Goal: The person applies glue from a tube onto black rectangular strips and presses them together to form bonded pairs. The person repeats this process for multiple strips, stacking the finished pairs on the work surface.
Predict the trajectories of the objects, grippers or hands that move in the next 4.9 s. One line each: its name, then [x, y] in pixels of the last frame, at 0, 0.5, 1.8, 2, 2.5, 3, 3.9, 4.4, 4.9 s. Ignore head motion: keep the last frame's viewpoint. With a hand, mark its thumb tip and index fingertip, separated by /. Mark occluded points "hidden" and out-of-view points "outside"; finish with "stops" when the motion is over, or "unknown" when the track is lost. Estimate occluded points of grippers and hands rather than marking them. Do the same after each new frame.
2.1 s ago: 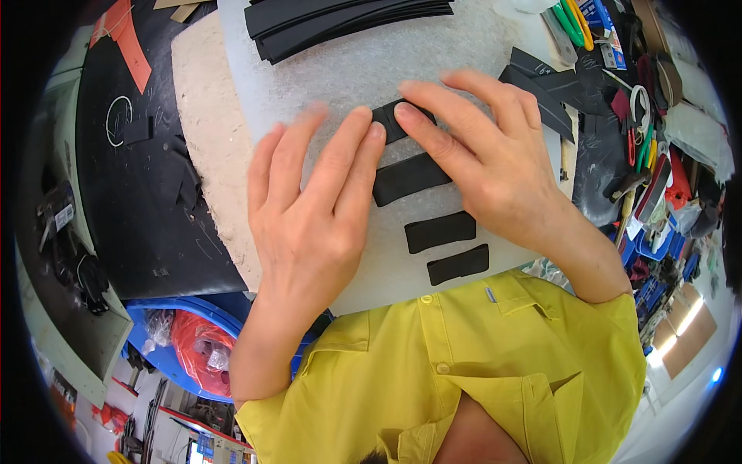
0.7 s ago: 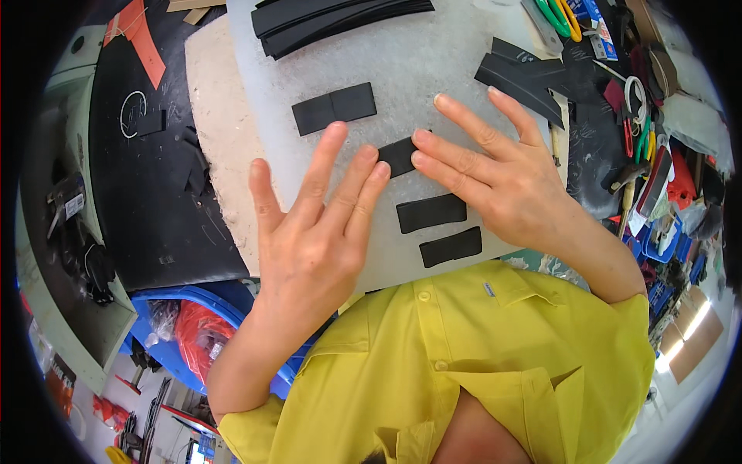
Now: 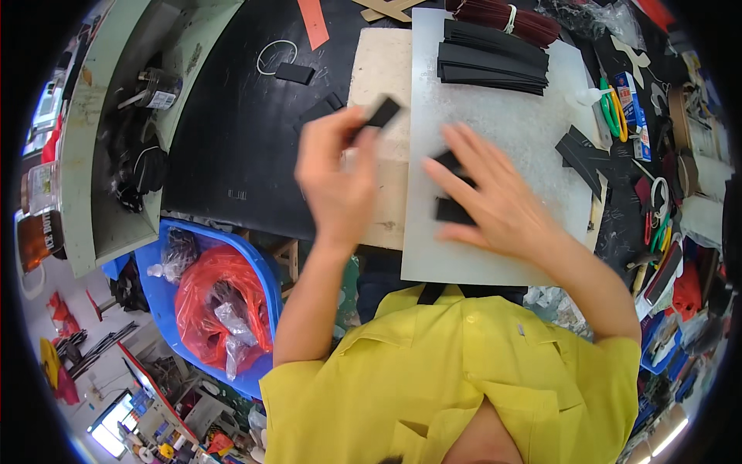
black rectangular strip: hidden hidden [497, 154] [492, 155] [484, 179] [484, 175] [493, 173] stops
black rectangular strip: hidden hidden hidden hidden [493, 74] [501, 99] [494, 130] [490, 135] [490, 135]
small white glue bottle: [589, 96] [589, 96] [589, 96] [589, 96] [589, 96] [589, 96] hidden hidden [622, 190]
left hand: [370, 134]/[360, 111] [337, 117]/[337, 99] [466, 230]/[484, 213] [463, 231]/[480, 214] [446, 78]/[457, 64] [440, 105]/[467, 92] [444, 141]/[456, 132] [491, 270]/[480, 217] [474, 324]/[467, 266]
right hand: [440, 230]/[428, 159] [493, 71]/[492, 65] [543, 204]/[555, 185] [514, 163]/[516, 147] [514, 199]/[511, 186] [532, 182]/[524, 168] [503, 64]/[503, 55] [576, 100]/[609, 75] [600, 202]/[611, 178]

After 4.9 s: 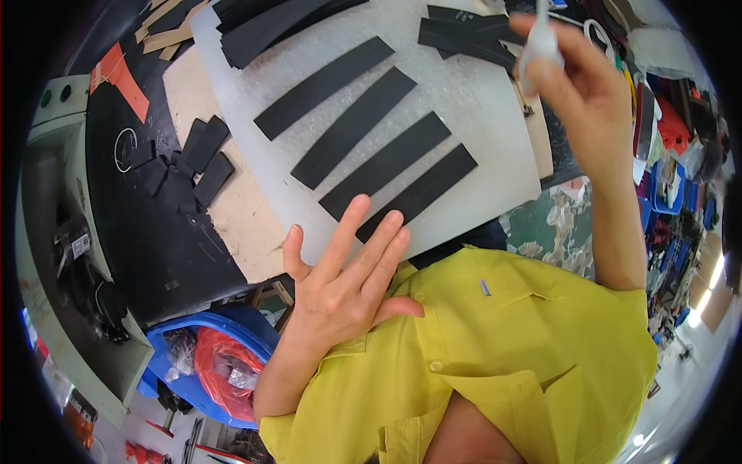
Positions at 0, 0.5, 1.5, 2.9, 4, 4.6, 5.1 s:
black rectangular strip: [419, 194] [413, 192] [407, 208] [407, 208] [415, 200] [417, 207] [420, 206]
small white glue bottle: [540, 49] [455, 197] [428, 167] [350, 81] hidden hidden hidden
left hand: [429, 303]/[394, 238] [421, 292]/[388, 253] [405, 259]/[361, 210] [352, 165]/[297, 132] [362, 246]/[351, 233] [377, 240]/[372, 233] [400, 236]/[406, 214]
right hand: [518, 81]/[517, 42] [492, 218]/[465, 188] [469, 202]/[439, 161] [399, 105]/[367, 71] [481, 20]/[490, 1] [467, 199]/[458, 182] [465, 219]/[436, 196]

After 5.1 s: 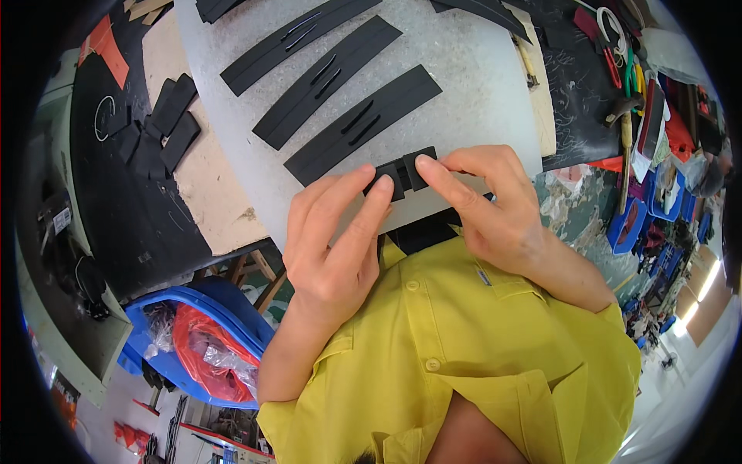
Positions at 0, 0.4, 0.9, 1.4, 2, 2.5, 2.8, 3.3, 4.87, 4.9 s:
left hand: [378, 207]/[384, 181] [380, 204]/[385, 177] [391, 216]/[378, 186] [336, 181]/[312, 155] [345, 156]/[326, 147] [346, 169]/[349, 131] [349, 166]/[352, 130] [345, 169]/[345, 133] [316, 130]/[310, 89] [315, 129]/[311, 88]
right hand: [454, 193]/[420, 163] [446, 194]/[414, 167] [452, 197]/[416, 166] [438, 111]/[412, 88] [416, 111]/[402, 89] [444, 144]/[379, 109] [436, 147]/[376, 113] [435, 150]/[375, 114] [404, 102]/[340, 63] [403, 102]/[341, 63]

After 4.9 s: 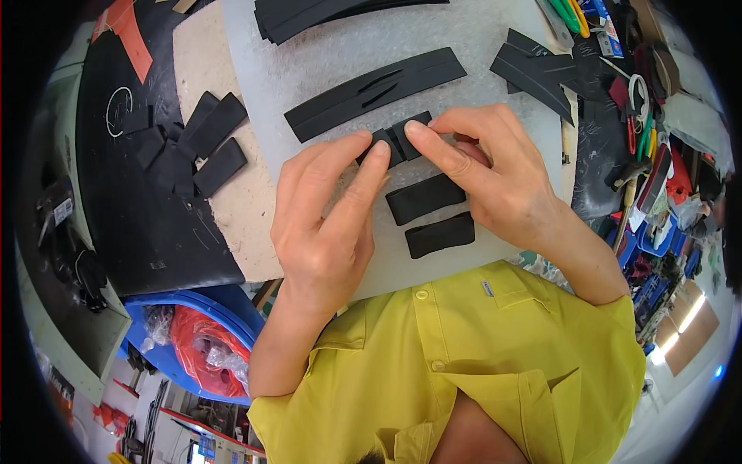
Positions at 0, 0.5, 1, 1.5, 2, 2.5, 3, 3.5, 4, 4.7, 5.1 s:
stack of black strips: [336, 10] [336, 10] [336, 10] [336, 10] [336, 10] [336, 10] [336, 10] [336, 10] [336, 10] [342, 1] [382, 79]
left hand: [372, 182]/[381, 148] [370, 179]/[381, 145] [369, 190]/[384, 156] [314, 129]/[308, 108] [337, 125]/[353, 83] [338, 118]/[361, 82] [322, 136]/[353, 91] [341, 139]/[350, 97] [208, 196]/[150, 187] [214, 154]/[151, 126] [284, 152]/[271, 110]
right hand: [456, 169]/[415, 129] [453, 174]/[419, 129] [434, 179]/[414, 145] [453, 73]/[442, 54] [449, 105]/[393, 68] [444, 109]/[388, 70] [434, 117]/[402, 75] [426, 116]/[404, 84] [423, 248]/[387, 166] [385, 12]/outside [462, 157]/[438, 128]

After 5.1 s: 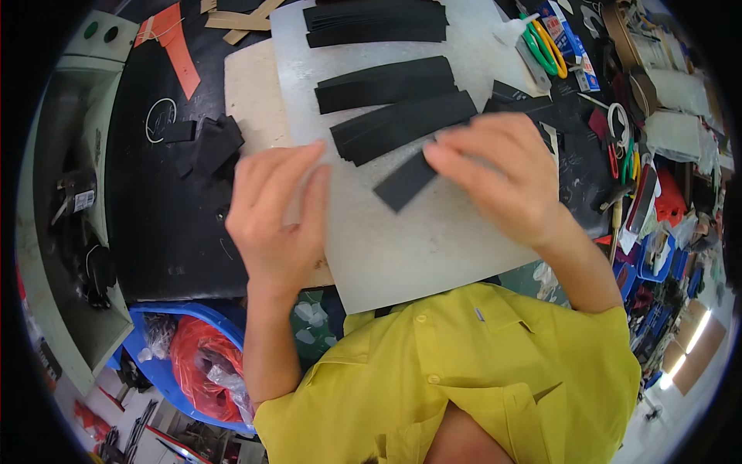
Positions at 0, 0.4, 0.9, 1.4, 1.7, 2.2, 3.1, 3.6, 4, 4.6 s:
black rectangular strip: [420, 172] [462, 256] [467, 253] [467, 253] [467, 253] [467, 243] [458, 242] stops
black rectangular strip: hidden [445, 148] [435, 203] stops
black rectangular strip: hidden hidden [390, 115] [423, 169] [428, 171] [423, 175] stops
black rectangular strip: hidden hidden hidden hidden [380, 98] [403, 141] stops
small white glue bottle: [511, 31] hidden hidden hidden hidden hidden [525, 238] [479, 254] [488, 256] [498, 247]
stack of black strips: [401, 124] [401, 124] [401, 124] [401, 124] [387, 96] [385, 102] stops
left hand: [320, 174]/[317, 137] [377, 182]/[392, 163] [433, 289]/[441, 251] [380, 192]/[383, 167] [382, 205]/[395, 177] [431, 280]/[439, 263] [440, 315]/[418, 296] [435, 297]/[418, 279] stops
right hand: [461, 184]/[442, 159] [471, 277]/[471, 261] [433, 123]/[423, 104] [438, 137]/[435, 121] [435, 104]/[425, 96] [521, 56]/[554, 24] [532, 240]/[536, 219] [499, 270]/[490, 245] [506, 278]/[498, 249] [510, 279]/[504, 245]

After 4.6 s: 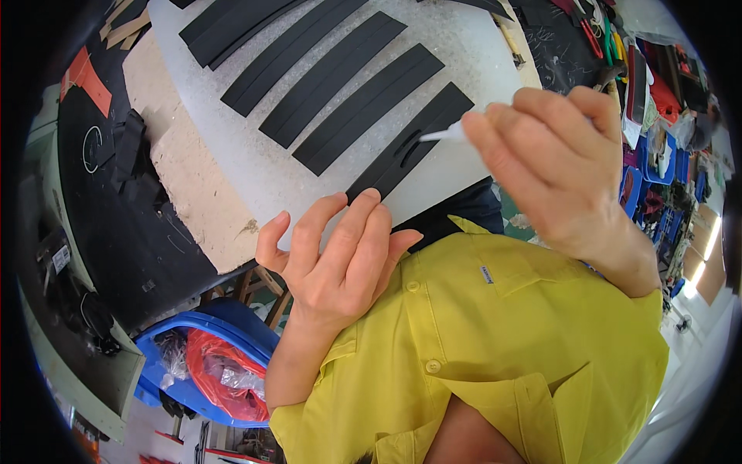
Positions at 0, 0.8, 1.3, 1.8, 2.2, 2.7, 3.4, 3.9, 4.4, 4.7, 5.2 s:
black rectangular strip: [409, 145] [404, 154] [404, 154] [404, 154] [404, 154] [404, 154] [404, 154] [413, 146] [423, 161] [413, 159] [415, 158]
small white glue bottle: [464, 132] [423, 96] [400, 93] [390, 43] [365, 21] [315, 26] hidden hidden hidden hidden hidden
left hand: [414, 225]/[376, 212] [405, 213]/[347, 166] [403, 202]/[341, 158] [376, 176]/[299, 121] [375, 180]/[292, 117] [352, 140]/[270, 97] [320, 165]/[290, 142] [369, 208]/[351, 184] [370, 205]/[360, 193] [394, 190]/[392, 175] [390, 193]/[402, 163]
right hand: [501, 179]/[473, 130] [476, 130]/[438, 83] [461, 121]/[424, 75] [440, 79]/[399, 31] [423, 38]/outside [386, 36]/outside outside [473, 106]/[457, 94] [477, 132]/[464, 120] [456, 169]/[434, 147] [462, 173]/[428, 148]

